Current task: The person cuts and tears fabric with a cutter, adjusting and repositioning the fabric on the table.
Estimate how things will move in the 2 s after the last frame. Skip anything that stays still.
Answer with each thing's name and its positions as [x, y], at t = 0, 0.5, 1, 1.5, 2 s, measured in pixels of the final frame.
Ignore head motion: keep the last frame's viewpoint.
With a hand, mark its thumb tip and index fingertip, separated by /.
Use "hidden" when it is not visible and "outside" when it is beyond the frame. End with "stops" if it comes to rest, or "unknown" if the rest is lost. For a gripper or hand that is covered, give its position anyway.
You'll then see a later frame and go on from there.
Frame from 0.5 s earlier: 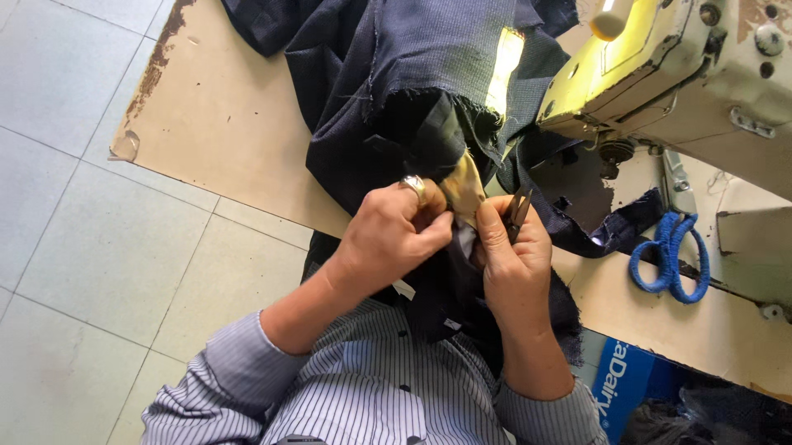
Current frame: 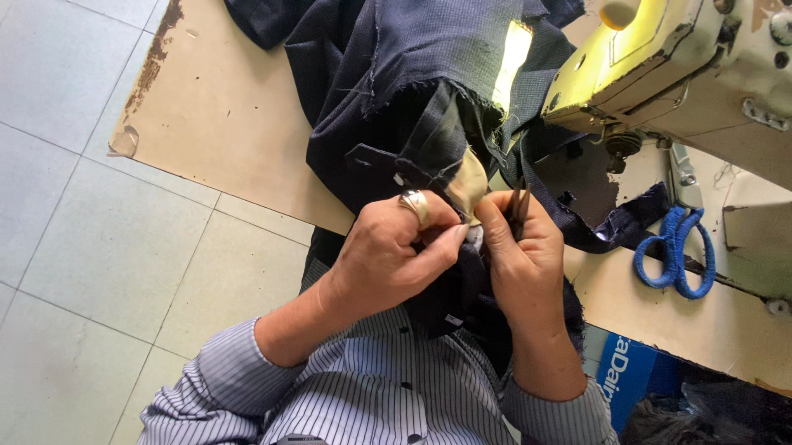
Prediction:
small black thread snips: [517, 214] [494, 263] [491, 264] [494, 268] hidden
right hand: [485, 200]/[480, 210] [503, 247]/[460, 254] [491, 238]/[460, 254] [489, 233]/[473, 258] [476, 227]/[464, 250]

